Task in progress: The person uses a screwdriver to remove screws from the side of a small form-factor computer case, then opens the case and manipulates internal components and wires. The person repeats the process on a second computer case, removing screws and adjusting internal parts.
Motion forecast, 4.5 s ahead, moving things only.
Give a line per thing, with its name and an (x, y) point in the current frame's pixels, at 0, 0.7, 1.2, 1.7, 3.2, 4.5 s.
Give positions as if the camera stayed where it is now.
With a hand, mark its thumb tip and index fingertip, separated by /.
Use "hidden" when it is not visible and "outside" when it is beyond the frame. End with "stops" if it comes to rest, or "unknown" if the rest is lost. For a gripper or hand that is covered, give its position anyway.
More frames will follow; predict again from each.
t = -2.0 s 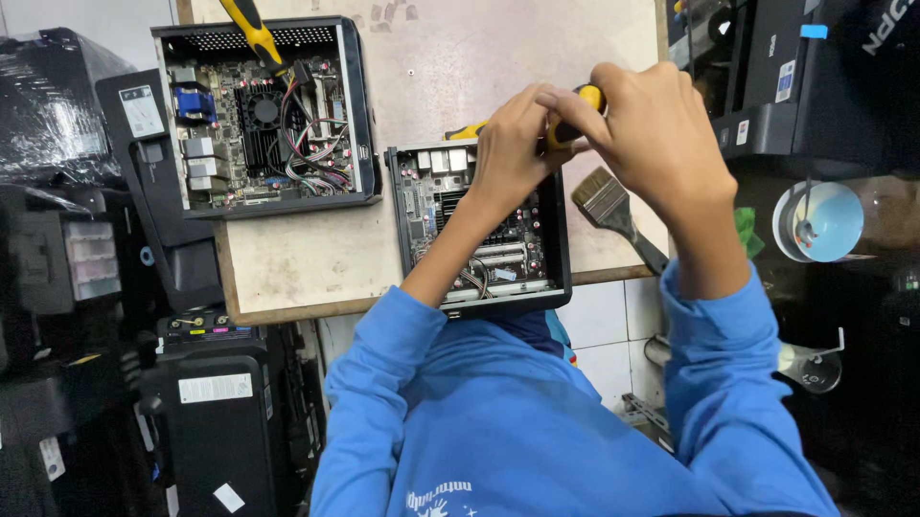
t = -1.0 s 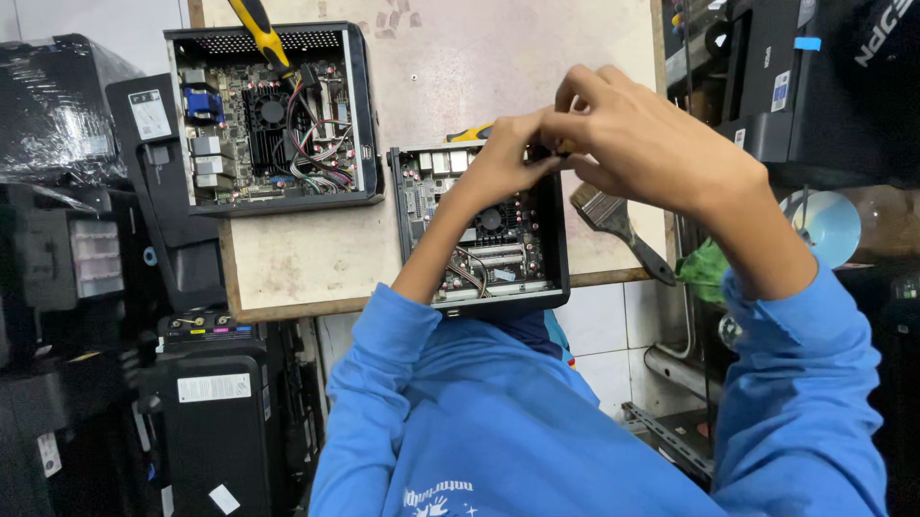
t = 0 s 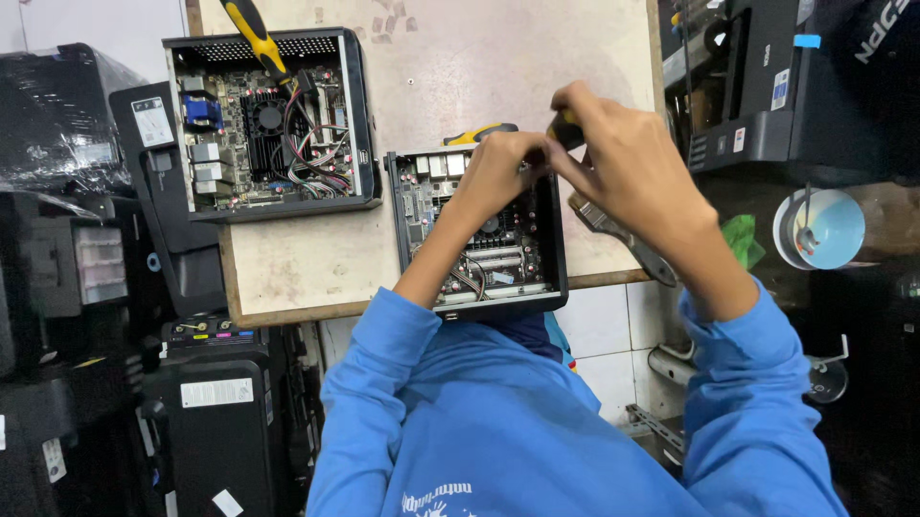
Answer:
large yellow and black screwdriver: (563, 134) (558, 144) (558, 156) (577, 154) (548, 246) (712, 296)
open black mini computer case: (477, 230) (480, 229) (479, 229) (477, 233) (480, 224) (519, 224)
small yellow and black screwdriver: (466, 138) (466, 138) (466, 138) (466, 138) (466, 138) (469, 114)
left hand: (549, 167)/(540, 161) (572, 164)/(549, 139) (545, 168)/(556, 131) (543, 180)/(550, 137) (418, 77)/(419, 79) (439, 174)/(452, 131)
right hand: (548, 147)/(561, 114) (546, 167)/(544, 112) (545, 158)/(533, 114) (560, 154)/(573, 129) (560, 249)/(591, 246) (789, 307)/(801, 307)

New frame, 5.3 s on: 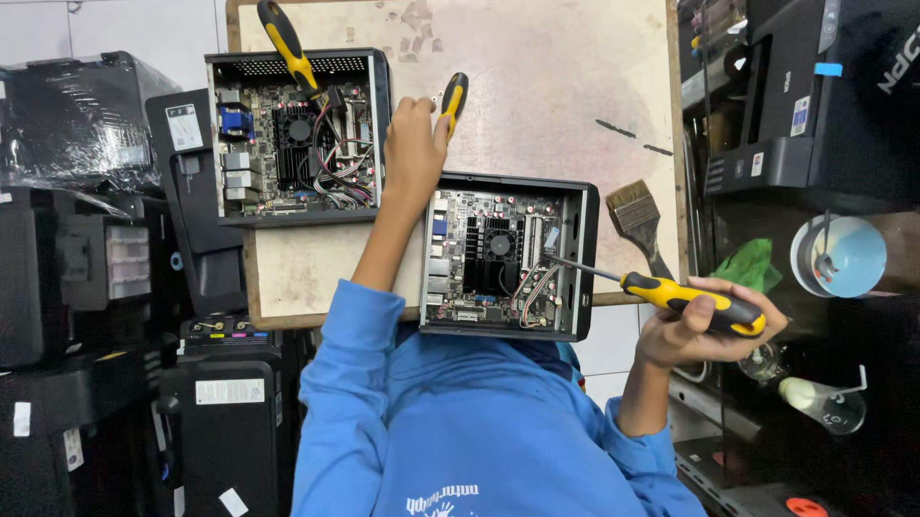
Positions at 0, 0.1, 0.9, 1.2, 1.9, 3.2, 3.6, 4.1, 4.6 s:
large yellow and black screwdriver: (666, 294) (673, 291) (632, 196) (624, 197) (588, 154) (593, 175) (603, 174) (618, 156) (626, 161)
left hand: (445, 119)/(436, 112) (476, 124)/(463, 113) (458, 201)/(465, 184) (459, 202)/(463, 184) (515, 199)/(507, 159) (578, 199)/(580, 170) (590, 185)/(596, 139) (597, 187)/(586, 164) (586, 196)/(598, 148)
right hand: (713, 294)/(735, 297) (728, 291)/(742, 290) (691, 188)/(670, 175) (678, 191)/(658, 179) (598, 127)/(587, 139) (585, 199)/(589, 171) (607, 175)/(591, 146) (583, 165)/(638, 96) (625, 173)/(631, 134)

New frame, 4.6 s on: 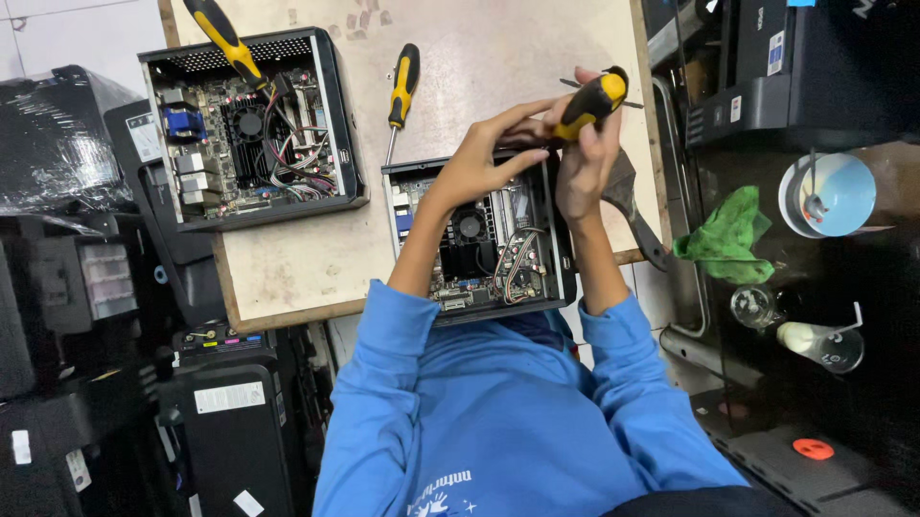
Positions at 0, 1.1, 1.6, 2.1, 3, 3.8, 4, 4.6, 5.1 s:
large yellow and black screwdriver: (582, 112) (587, 130) (581, 131) (571, 123) (570, 105) (565, 111) (566, 105) (578, 115) (567, 100)
left hand: (548, 156)/(554, 103) (541, 159)/(557, 145) (536, 159)/(552, 148) (534, 155)/(540, 151) (539, 148)/(538, 144) (543, 149)/(536, 139) (540, 150)/(540, 133) (534, 158)/(537, 148) (534, 156)/(535, 138)
right hand: (581, 125)/(586, 83) (643, 136)/(610, 98) (625, 134)/(595, 104) (585, 118)/(601, 97) (607, 110)/(564, 93) (613, 110)/(559, 81) (561, 110)/(591, 81) (544, 117)/(586, 93) (546, 104)/(574, 89)

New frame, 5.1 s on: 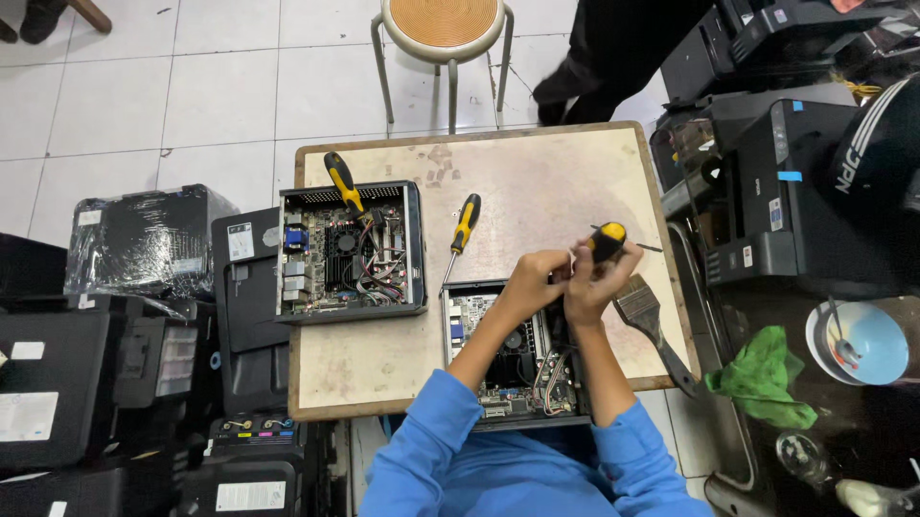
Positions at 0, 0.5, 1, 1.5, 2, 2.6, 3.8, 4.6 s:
large yellow and black screwdriver: (601, 246) (600, 248) (659, 290) (712, 353) (660, 340) (654, 349) (624, 290) (617, 295)
left hand: (572, 283)/(573, 270) (569, 283)/(572, 272) (559, 272)/(560, 260) (545, 291)/(549, 298) (543, 292)/(545, 293) (556, 291)/(554, 295) (551, 266)/(557, 261) (547, 265)/(552, 263)
right hand: (585, 247)/(607, 238) (578, 252)/(599, 230) (676, 288)/(680, 267) (744, 358)/(760, 326) (685, 343)/(685, 319) (668, 348)/(674, 330) (595, 289)/(623, 270) (596, 290)/(621, 277)

